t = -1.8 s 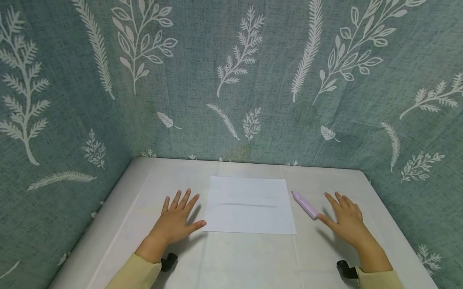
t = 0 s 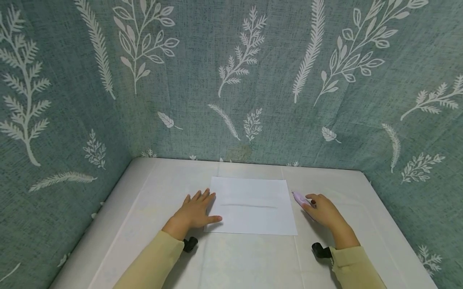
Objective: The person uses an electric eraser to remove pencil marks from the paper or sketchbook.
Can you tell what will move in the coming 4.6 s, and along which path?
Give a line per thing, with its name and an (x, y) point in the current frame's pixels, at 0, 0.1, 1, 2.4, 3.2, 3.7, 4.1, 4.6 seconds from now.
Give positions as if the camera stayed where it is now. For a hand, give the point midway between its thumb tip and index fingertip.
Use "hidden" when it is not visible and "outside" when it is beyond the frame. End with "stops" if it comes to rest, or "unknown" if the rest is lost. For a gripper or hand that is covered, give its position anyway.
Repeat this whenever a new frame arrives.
lilac electric eraser: (305, 202) (304, 202) (302, 200) (304, 201) (304, 203) (297, 206) stops
right hand: (297, 200) (296, 199) (295, 198) (295, 200) (292, 201) (286, 204) stops

